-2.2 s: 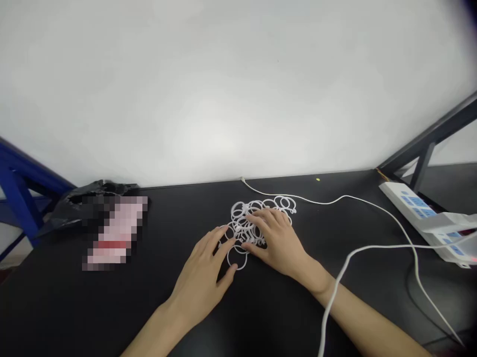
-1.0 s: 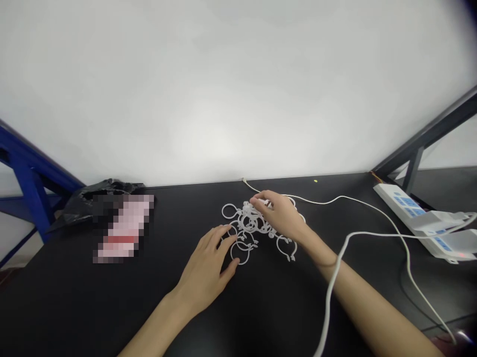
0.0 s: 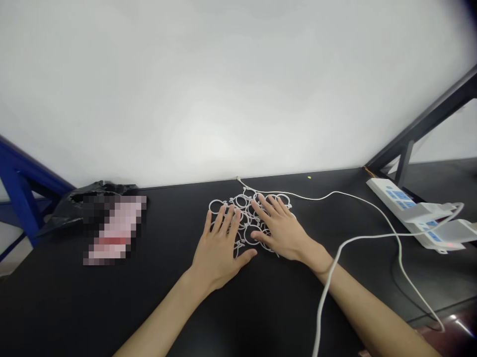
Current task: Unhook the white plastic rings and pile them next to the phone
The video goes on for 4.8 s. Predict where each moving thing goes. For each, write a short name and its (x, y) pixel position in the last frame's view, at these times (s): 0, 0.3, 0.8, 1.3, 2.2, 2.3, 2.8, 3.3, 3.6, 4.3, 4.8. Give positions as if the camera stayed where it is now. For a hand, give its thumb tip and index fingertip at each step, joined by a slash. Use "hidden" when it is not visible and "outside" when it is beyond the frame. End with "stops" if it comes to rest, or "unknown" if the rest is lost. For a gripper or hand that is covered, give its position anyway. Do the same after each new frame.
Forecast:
heap of white plastic rings: (250, 220) (247, 218) (247, 220) (244, 222) (247, 225) (248, 224) (249, 226) (253, 230) stops
left hand: (253, 250)/(241, 211) (242, 246)/(233, 211) (241, 248)/(237, 210) (239, 244)/(234, 208) (234, 241)/(229, 216) (234, 240)/(228, 216) (233, 239)/(230, 220) (243, 248)/(239, 237) (244, 247)/(240, 251) (247, 253)/(240, 256) (246, 252)/(241, 257)
right hand: (250, 235)/(251, 201) (251, 231)/(252, 201) (268, 210)/(263, 199) (261, 215)/(258, 202) (251, 228)/(250, 212) (252, 227)/(251, 214) (254, 222)/(254, 220) (251, 239)/(248, 234) (255, 236)/(246, 233) (252, 244)/(245, 238) (251, 244)/(247, 241)

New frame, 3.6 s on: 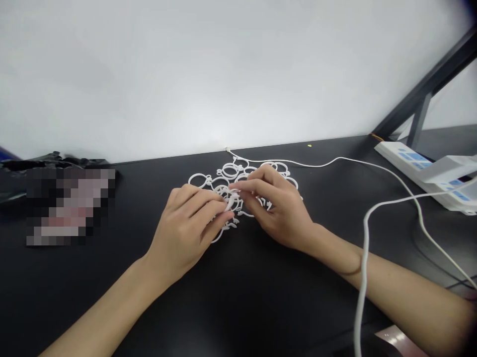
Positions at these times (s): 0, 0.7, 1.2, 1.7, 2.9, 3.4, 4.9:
white plastic ring: (227, 203) (228, 206) (226, 209) (225, 209) hidden (144, 185) (144, 185)
left hand: (229, 209)/(225, 214) (234, 216)/(226, 222) (233, 216)/(227, 222) (233, 217)/(227, 225) (192, 189)/(192, 185) (223, 210)/(222, 208) (229, 220)/(227, 221)
right hand: (244, 192)/(231, 190) (240, 205)/(230, 197) (239, 206)/(234, 202) (239, 205)/(237, 206) (235, 208)/(233, 207) (232, 207)/(229, 205) (239, 203)/(228, 206)

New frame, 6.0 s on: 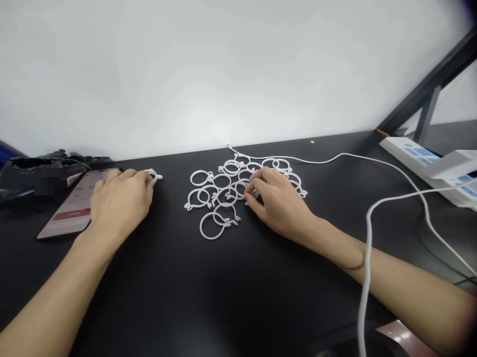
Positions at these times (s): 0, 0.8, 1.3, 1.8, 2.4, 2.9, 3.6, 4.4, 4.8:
white plastic ring: hidden hidden (231, 195) (229, 194) (227, 194) (177, 164) (163, 171) (145, 179) (145, 179)
left hand: (156, 181)/(150, 186) (161, 178)/(150, 181) (227, 210)/(225, 202) (214, 204)/(225, 206) (214, 204)/(225, 204) (178, 177)/(182, 174) (204, 192)/(201, 193) (229, 206)/(228, 212) (231, 207)/(230, 219)
right hand: (248, 193)/(247, 195) (248, 189)/(245, 190) (239, 200)/(233, 201) (243, 200)/(237, 180) (242, 197)/(240, 197) (241, 195)/(241, 186) (245, 190)/(243, 192) (243, 200)/(228, 186) (241, 200)/(233, 190)

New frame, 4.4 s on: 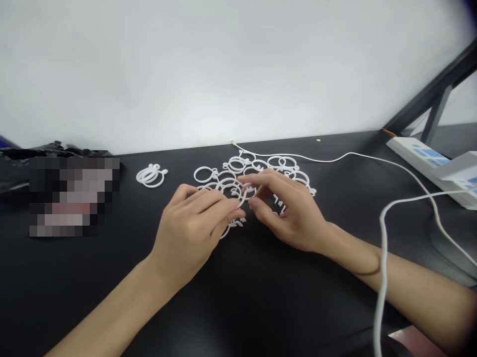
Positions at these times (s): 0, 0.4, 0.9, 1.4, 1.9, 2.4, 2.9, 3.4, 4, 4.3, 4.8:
white plastic ring: (233, 194) (238, 200) (237, 201) (236, 201) (235, 201) (236, 202) (170, 150) (147, 172) stops
white plastic ring: hidden hidden hidden hidden hidden hidden hidden hidden (234, 186) (229, 188) (250, 178)
left hand: (240, 205)/(238, 211) (241, 206)/(239, 219) (240, 209)/(237, 217) (240, 210)/(237, 219) (240, 211)/(237, 220) (240, 211)/(237, 219) (178, 169)/(184, 163) (162, 173)/(156, 176) (233, 198)/(224, 196) (234, 196)/(230, 200) (229, 193)/(222, 190)
right hand: (253, 199)/(238, 184) (252, 199)/(244, 188) (250, 199)/(252, 199) (251, 200)/(252, 203) (250, 199)/(251, 201) (250, 199)/(249, 199) (251, 196)/(250, 189) (252, 194)/(251, 196) (248, 196)/(247, 199) (246, 198)/(246, 201) (256, 190)/(257, 194)

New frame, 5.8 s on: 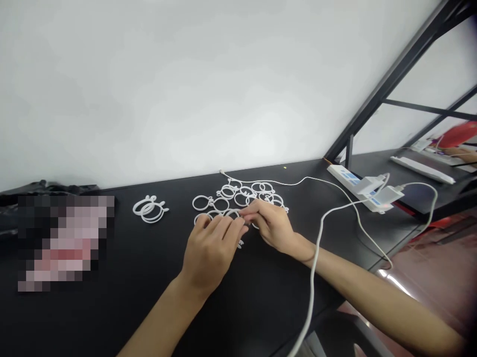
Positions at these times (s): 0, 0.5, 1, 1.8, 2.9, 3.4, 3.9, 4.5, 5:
white plastic ring: (235, 220) (238, 214) (242, 216) (161, 206) stops
white plastic ring: hidden hidden hidden hidden (246, 212) (239, 207) (152, 203) stops
left hand: (244, 227)/(242, 227) (238, 221)/(244, 217) (240, 222)/(244, 219) (170, 211)/(167, 210) (233, 228)/(242, 231) (229, 227)/(235, 223) (171, 215)/(172, 209) (211, 228)/(218, 227) (202, 230)/(210, 224)
right hand: (250, 211)/(241, 216) (250, 213)/(246, 208) (249, 217)/(247, 212) (270, 196)/(272, 197) (251, 219)/(242, 211) (247, 214)/(240, 206) (254, 203)/(248, 200) (249, 208)/(245, 205) (250, 209)/(246, 208)

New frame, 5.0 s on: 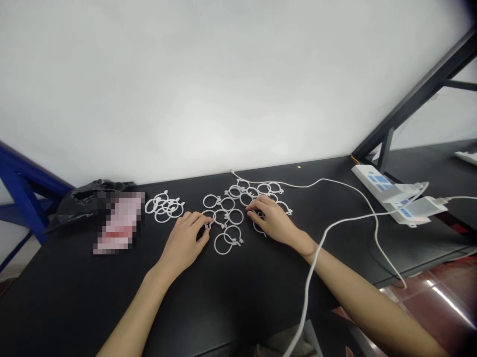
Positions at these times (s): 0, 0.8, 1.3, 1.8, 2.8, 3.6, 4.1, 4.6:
white plastic ring: (208, 219) (212, 222) (222, 232) (223, 233) (198, 209) (180, 207) (170, 206) (170, 206)
white plastic ring: (223, 244) (223, 244) (223, 244) (223, 244) (223, 244) (223, 245) (224, 231) (220, 231)
left hand: (207, 227)/(214, 223) (217, 229)/(217, 230) (226, 234)/(224, 232) (227, 237)/(224, 242) (201, 218)/(206, 213) (187, 216)/(200, 212) (226, 237)/(227, 218) (223, 236)/(222, 223)
right hand: (250, 213)/(247, 212) (241, 220)/(237, 212) (230, 227)/(226, 226) (234, 226)/(227, 228) (237, 219)/(232, 216) (229, 256)/(234, 241) (233, 230)/(234, 229) (229, 234)/(228, 230)

